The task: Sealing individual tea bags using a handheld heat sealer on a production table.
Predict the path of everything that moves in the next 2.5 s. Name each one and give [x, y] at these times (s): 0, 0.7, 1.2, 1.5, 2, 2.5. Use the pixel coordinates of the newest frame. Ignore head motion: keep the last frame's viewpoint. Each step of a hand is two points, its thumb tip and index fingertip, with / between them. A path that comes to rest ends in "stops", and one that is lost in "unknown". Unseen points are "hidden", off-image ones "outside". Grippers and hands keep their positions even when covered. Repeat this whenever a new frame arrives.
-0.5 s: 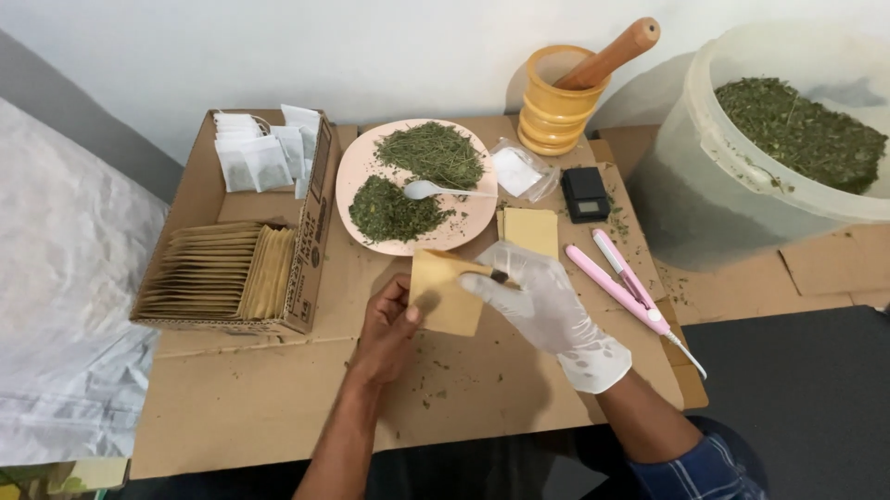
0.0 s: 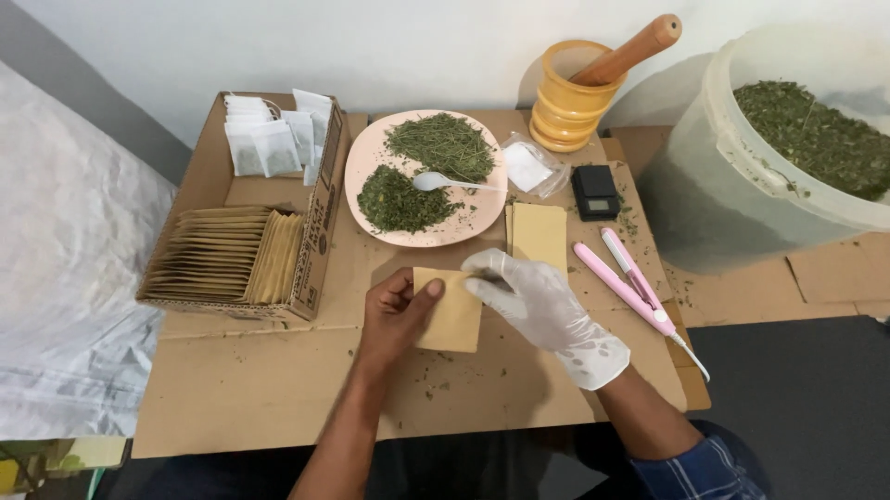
brown paper pouch: [448, 311] [468, 340] [479, 352] [481, 353] [476, 348] [472, 349]
left hand: [432, 289]/[435, 287] [456, 303]/[452, 291] [460, 310]/[463, 298] [461, 308]/[462, 300] [451, 302]/[458, 295] [445, 306]/[459, 311]
right hand: [467, 284]/[463, 266] [468, 309]/[464, 290] [498, 310]/[483, 294] [506, 319]/[490, 304] [504, 309]/[486, 297] [501, 320]/[477, 304]

